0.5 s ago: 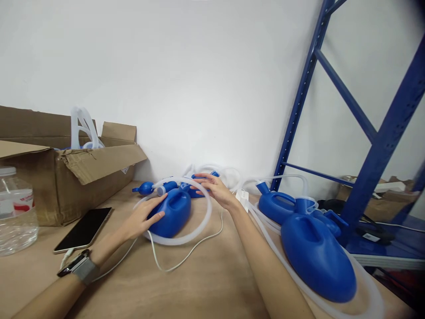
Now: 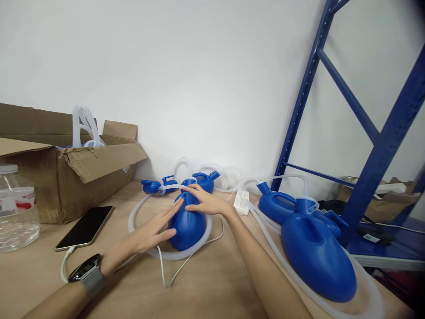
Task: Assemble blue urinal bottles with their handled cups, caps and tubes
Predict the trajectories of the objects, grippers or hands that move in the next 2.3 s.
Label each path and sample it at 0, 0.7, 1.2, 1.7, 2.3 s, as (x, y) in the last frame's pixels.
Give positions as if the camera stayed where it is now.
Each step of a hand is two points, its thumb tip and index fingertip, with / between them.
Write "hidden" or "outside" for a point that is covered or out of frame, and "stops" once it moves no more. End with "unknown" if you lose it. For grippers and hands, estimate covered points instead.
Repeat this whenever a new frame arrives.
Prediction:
large blue urinal bottle: (187, 222) (192, 222) (215, 185) (220, 194) (204, 207)
small blue handled cup: (151, 187) (151, 187) (179, 192) (185, 220) (171, 212)
long translucent tube: (169, 255) (174, 255) (188, 237) (189, 251) (178, 275)
translucent white cap with ring: hidden hidden hidden (184, 239) (172, 230)
translucent white cap with ring: (190, 181) (190, 180) (196, 141) (197, 155) (184, 174)
white charging cable: (167, 285) (180, 268) stops
left hand: (175, 229)/(181, 202) (155, 204)/(156, 204) (155, 206)/(150, 191) (163, 207)/(165, 198) (172, 209)/(168, 195)
right hand: (185, 210)/(181, 188) (188, 204)/(187, 193) (215, 172)/(211, 161) (221, 178)/(217, 170) (204, 193)/(202, 182)

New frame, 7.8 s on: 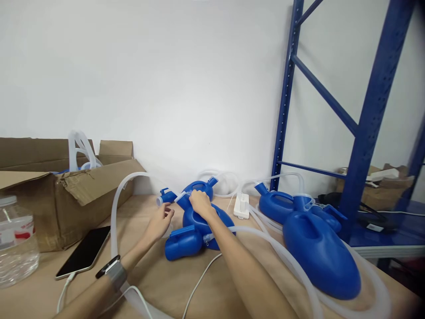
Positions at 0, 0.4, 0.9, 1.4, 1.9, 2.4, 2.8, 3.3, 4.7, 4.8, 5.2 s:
translucent white cap with ring: (180, 197) (180, 196) (180, 197) (179, 197) (180, 197) (180, 197) (178, 199) (178, 200) (167, 206) (169, 207) (163, 204)
left hand: (172, 208)/(172, 203) (174, 206)/(178, 190) (175, 206)/(186, 193) (172, 208)/(184, 190) (174, 205)/(183, 197) (172, 204)/(184, 196) (168, 201)/(178, 186) (175, 199)/(174, 201) (181, 193)/(171, 203) (180, 197)/(169, 203) (171, 197)/(163, 202)
right hand: (193, 196)/(193, 197) (191, 195)/(192, 195) (189, 196)/(187, 189) (189, 196)/(187, 190) (188, 195)/(189, 197) (188, 195)/(184, 190) (186, 196)/(185, 187) (187, 195)/(189, 187) (185, 199)/(186, 203) (185, 199)/(186, 204) (189, 196)/(190, 202)

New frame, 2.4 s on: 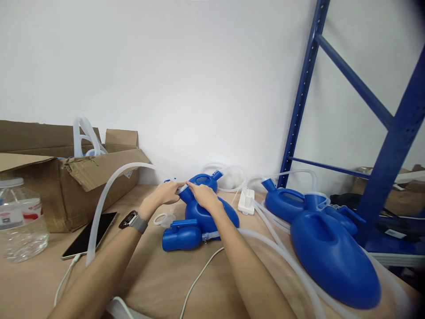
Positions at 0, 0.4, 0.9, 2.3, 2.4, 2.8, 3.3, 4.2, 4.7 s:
large blue urinal bottle: (211, 214) (210, 214) (210, 214) (206, 214) (207, 213) (209, 214) (191, 211) stops
small blue handled cup: (183, 237) (183, 237) (183, 237) (183, 237) (183, 237) (183, 237) (183, 237) (186, 232) (182, 225)
long translucent tube: (120, 307) (120, 307) (120, 307) (120, 307) (120, 307) (120, 307) (120, 307) (120, 307) outside
translucent white cap with ring: (182, 189) (180, 191) (180, 192) (169, 197) (170, 198) (164, 195) hidden hidden hidden
left hand: (174, 196)/(187, 188) (170, 193)/(180, 178) (177, 190)/(176, 193) (183, 185)/(173, 194) (182, 189)/(171, 195) (173, 188)/(165, 193) (171, 207)/(171, 210) (175, 215)/(179, 222) (171, 213)/(173, 216)
right hand: (190, 188)/(187, 183) (189, 188)/(188, 179) (189, 188)/(192, 179) (187, 191)/(188, 196) (187, 191)/(188, 196) (192, 189)/(193, 195) (180, 182)/(174, 179) (199, 243)/(203, 207) (205, 220)/(205, 243)

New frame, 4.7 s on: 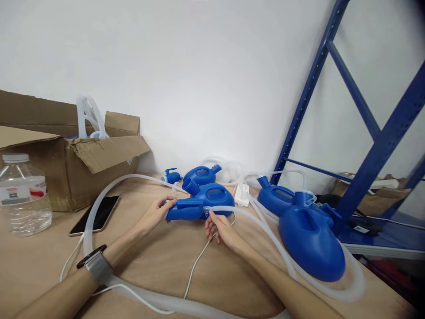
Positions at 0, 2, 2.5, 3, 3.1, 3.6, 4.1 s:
long translucent tube: (186, 307) (122, 291) (181, 279) (179, 280) (178, 282) (175, 272) (205, 291)
translucent white cap with ring: hidden (169, 221) (162, 223) (164, 221) (164, 220) (165, 220) (164, 208)
left hand: (180, 199)/(179, 202) (181, 200)/(183, 212) (184, 205)/(184, 212) unknown
right hand: (209, 207)/(207, 227) (220, 192)/(213, 202) (211, 178)/(210, 193) (220, 170)/(215, 183) (219, 167)/(216, 180) (215, 166)/(216, 174) (221, 173)/(221, 178)

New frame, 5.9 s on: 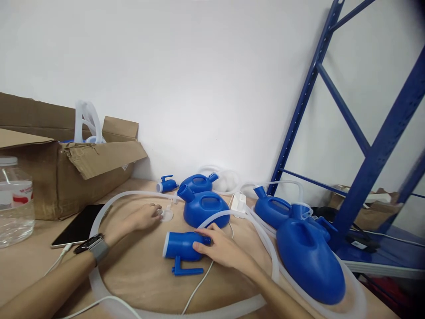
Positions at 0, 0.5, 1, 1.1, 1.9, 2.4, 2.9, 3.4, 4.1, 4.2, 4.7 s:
large blue urinal bottle: (207, 210) (203, 211) (206, 215) (206, 215) (205, 222) (207, 222) (214, 213) stops
small blue handled cup: (185, 246) (182, 255) (182, 255) (182, 255) (182, 255) (182, 255) (182, 255) (178, 253) (195, 231) (197, 233) (199, 236)
translucent white cap with ring: (165, 214) (181, 188) (185, 191) (186, 191) (184, 207) (189, 195) stops
translucent white cap with ring: (165, 245) (163, 245) (163, 245) (163, 245) (163, 245) (163, 245) (163, 245) (158, 245) (176, 223) (177, 223) (180, 221)
left hand: (162, 216)/(159, 217) (187, 188)/(185, 184) unknown
right hand: (193, 242)/(193, 227) (195, 205)/(201, 189) (197, 210)/(200, 193) (197, 212)/(199, 194) (194, 222)/(194, 200) (196, 220)/(196, 199) (197, 233)/(193, 223) (195, 253)/(190, 241) (215, 223)/(209, 223) (216, 223)/(209, 224) (217, 246)/(204, 218)

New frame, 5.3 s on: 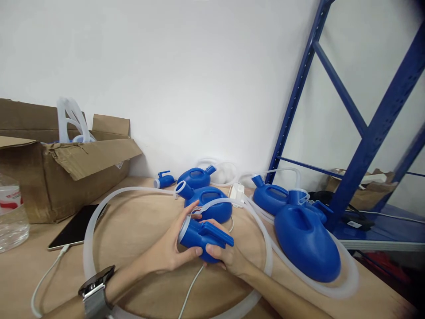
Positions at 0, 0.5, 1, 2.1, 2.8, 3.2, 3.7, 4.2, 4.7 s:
small blue handled cup: (203, 239) (207, 246) (196, 239) (197, 248) stops
translucent white cap with ring: (184, 229) (186, 239) (184, 239) (186, 254) (184, 257) stops
left hand: (199, 250)/(194, 203) (200, 250)/(203, 215) (193, 246)/(196, 211) (194, 256)/(203, 231) (192, 258)/(202, 236) (192, 256)/(204, 231) (193, 257)/(207, 238) (192, 255)/(204, 233) (192, 256)/(203, 240)
right hand: (206, 245)/(200, 226) (211, 228)/(192, 234) (216, 224)/(208, 207) (205, 231)/(203, 230) (206, 241)/(199, 234) (206, 232)/(199, 234) (206, 240)/(199, 233) (205, 234)/(197, 233) (204, 237)/(197, 237)

